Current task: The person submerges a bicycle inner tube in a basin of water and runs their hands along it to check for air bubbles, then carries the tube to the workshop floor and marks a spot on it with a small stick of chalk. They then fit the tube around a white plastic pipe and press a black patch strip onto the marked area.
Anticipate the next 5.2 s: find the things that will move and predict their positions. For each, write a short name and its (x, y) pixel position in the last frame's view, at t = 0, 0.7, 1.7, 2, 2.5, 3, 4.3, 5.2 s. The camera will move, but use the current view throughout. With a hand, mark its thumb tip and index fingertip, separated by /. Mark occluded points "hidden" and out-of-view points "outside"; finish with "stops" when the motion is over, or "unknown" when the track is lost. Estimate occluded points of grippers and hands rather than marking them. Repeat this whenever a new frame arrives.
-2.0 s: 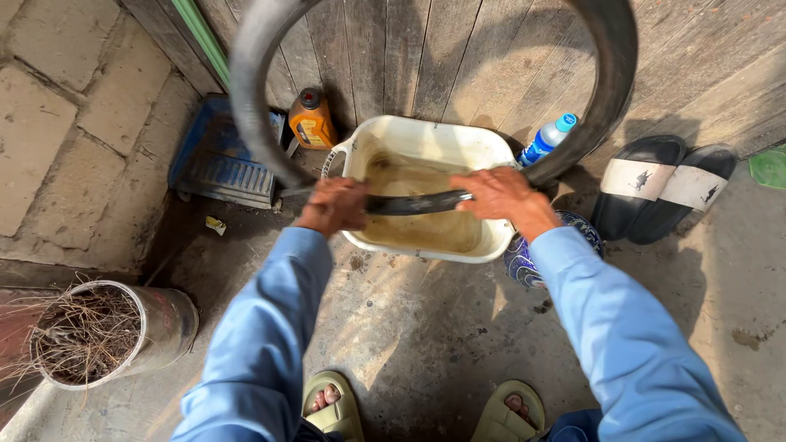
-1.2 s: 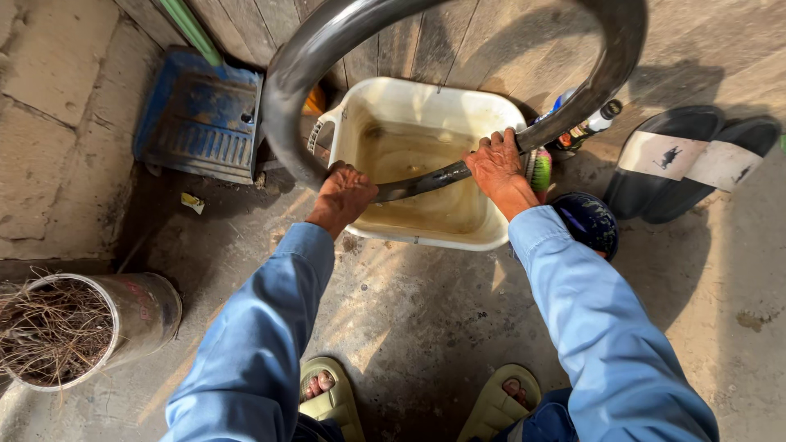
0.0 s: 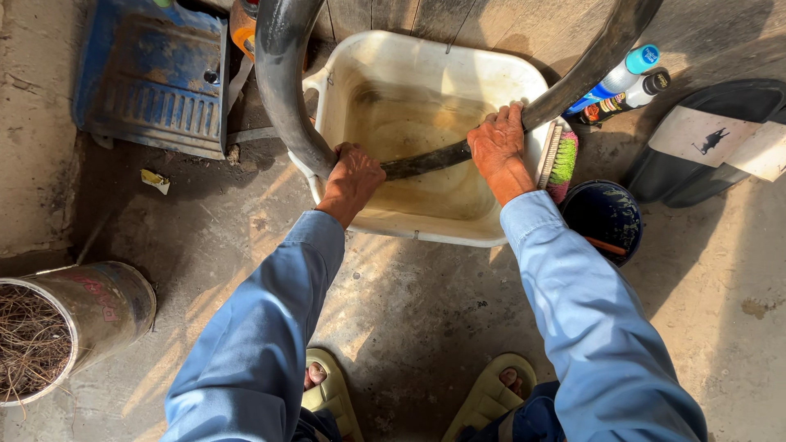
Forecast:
black bicycle inner tube: (426, 161) (427, 163) (429, 151) (403, 142) (403, 143) (414, 156) (433, 167) (434, 167)
left hand: (357, 180)/(356, 176) (358, 182)/(357, 178) (354, 157)/(356, 153) (358, 160)/(353, 142) (323, 156)/(309, 134) (339, 150)/(339, 153) (364, 189)/(363, 185) (364, 190)/(364, 185)
right hand: (484, 143)/(483, 141) (484, 145)/(484, 143) (506, 126)/(507, 123) (454, 163)/(440, 117) (481, 137)/(469, 107) (491, 140)/(478, 127) (487, 154)/(490, 146) (491, 155)/(490, 146)

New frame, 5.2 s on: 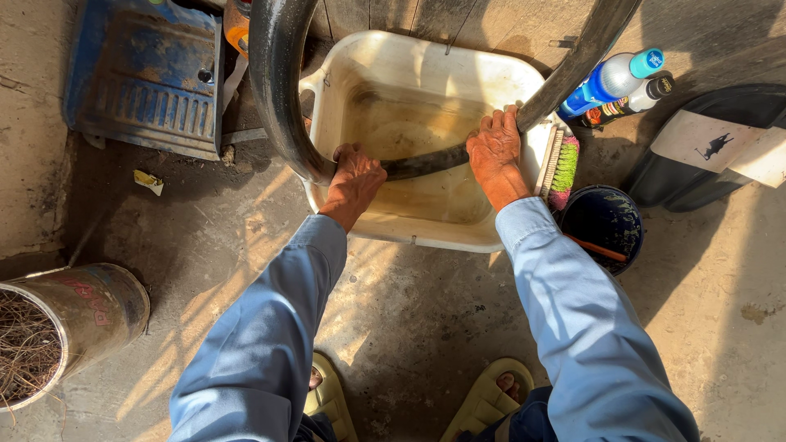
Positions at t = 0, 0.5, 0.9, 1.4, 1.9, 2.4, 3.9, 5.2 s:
black bicycle inner tube: (426, 163) (426, 163) (426, 165) (424, 150) (401, 145) (387, 150) (423, 173) (419, 172)
left hand: (355, 185)/(355, 181) (355, 185)/(355, 179) (354, 185)/(356, 180) (327, 145)/(327, 146) (379, 166)/(374, 136) (314, 143)/(311, 134) (370, 181)/(371, 185) (361, 188)/(363, 186)
right hand: (483, 152)/(482, 143) (482, 150)/(485, 146) (481, 152)/(482, 144) (491, 134)/(486, 122) (429, 166)/(418, 117) (460, 159)/(445, 122) (466, 152)/(466, 158) (464, 154)/(464, 155)

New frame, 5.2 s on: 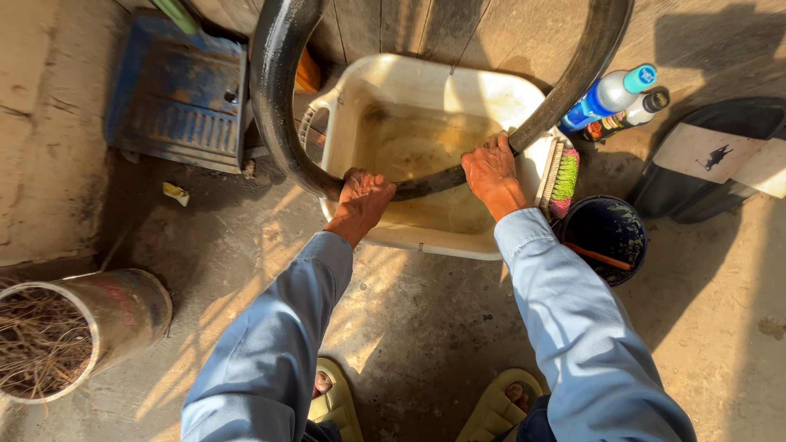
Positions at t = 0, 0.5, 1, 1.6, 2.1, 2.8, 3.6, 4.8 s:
black bicycle inner tube: (429, 184) (417, 158) (406, 159) (422, 170) (430, 183) (430, 185) (418, 152) (413, 172)
left hand: (372, 199)/(374, 197) (364, 179)/(358, 162) (345, 167)/(337, 143) (348, 164)/(350, 167) (370, 189)/(366, 188) (373, 198)/(366, 198) (369, 168)/(365, 161) (313, 141)/(311, 144)
right hand: (472, 166)/(472, 167) (473, 164)/(462, 133) (469, 163)/(460, 133) (478, 164)/(469, 155) (475, 169)/(477, 169) (477, 173)/(478, 171) (466, 172)/(458, 128) (471, 179)/(467, 142)

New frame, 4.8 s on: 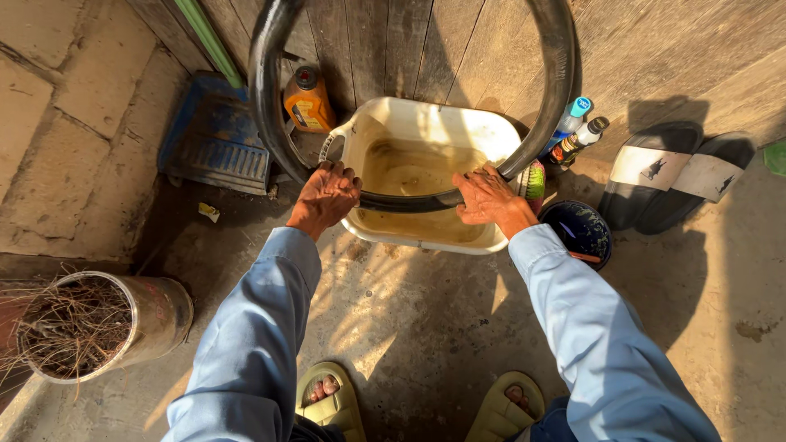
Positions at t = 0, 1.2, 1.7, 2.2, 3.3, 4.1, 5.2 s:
black bicycle inner tube: (410, 203) (424, 215) (424, 215) (424, 215) (407, 192) (423, 212) (418, 220)
left hand: (326, 176)/(325, 178) (373, 220)/(368, 216) (373, 222)/(369, 217) (373, 223)/(368, 219) (361, 198)/(359, 177) (377, 217)/(375, 218) (377, 226)/(375, 227)
right hand: (461, 209)/(456, 179) (469, 210)/(459, 199) (469, 211)/(458, 198) (468, 210)/(458, 196) (462, 199)/(444, 179) (462, 200)/(460, 205) (449, 213)/(440, 206)

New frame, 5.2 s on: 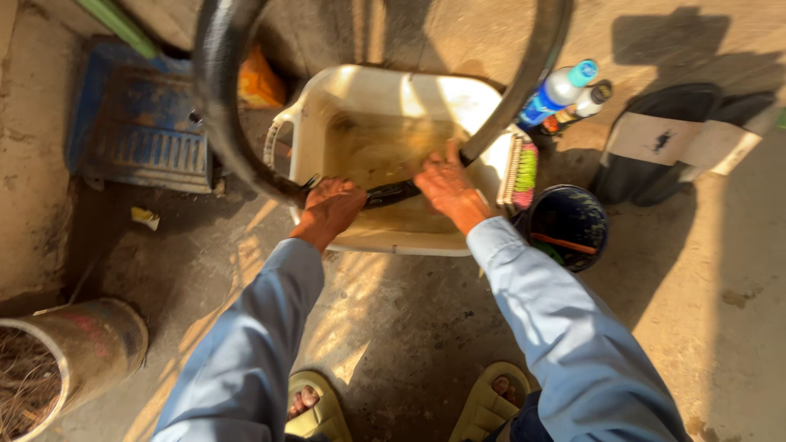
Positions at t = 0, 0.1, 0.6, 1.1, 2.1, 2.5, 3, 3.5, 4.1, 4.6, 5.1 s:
black bicycle inner tube: (392, 194) (379, 199) (367, 200) (385, 190) (396, 199) (395, 208) (393, 215) (393, 210) (396, 212) (377, 198) (342, 149)
left hand: (346, 205)/(345, 205) (355, 209)/(352, 202) (346, 208)/(340, 191) (344, 199)/(353, 191) (366, 212)/(367, 204) (371, 206)/(371, 203) (377, 218)/(370, 220) (376, 219)/(374, 209) (378, 216)/(381, 201) (356, 205)/(357, 196) (313, 173)/(293, 145)
right hand: (426, 184)/(416, 176) (410, 191)/(393, 176) (393, 213)/(383, 186) (414, 186)/(395, 171) (426, 195)/(416, 178) (404, 215)/(402, 194) (407, 221)/(402, 203) (418, 216)/(400, 195) (414, 218)/(402, 192) (387, 212)/(391, 183) (372, 178)/(360, 134)

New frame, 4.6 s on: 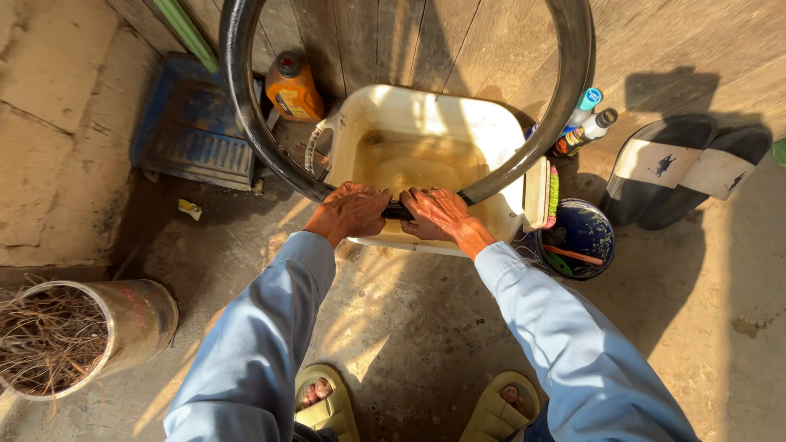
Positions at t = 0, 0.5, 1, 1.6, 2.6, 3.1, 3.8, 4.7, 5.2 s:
black bicycle inner tube: (395, 210) (377, 152) (419, 83) (395, 91) (381, 114) (390, 120) (408, 128) (420, 133) (423, 134)
left hand: (377, 214)/(378, 207) (351, 170)/(336, 146) (376, 96)/(368, 47) (356, 96)/(359, 58) (360, 129)/(360, 108) (359, 124)/(372, 107) (379, 138)/(389, 112) (397, 147)/(392, 109) (394, 147)/(390, 109)
right hand: (404, 224)/(409, 198) (400, 180)/(393, 140) (447, 127)/(443, 63) (411, 128)/(422, 78) (396, 145)/(400, 106) (392, 152)/(404, 121) (416, 145)/(426, 126) (440, 151)/(434, 130) (428, 152)/(435, 132)

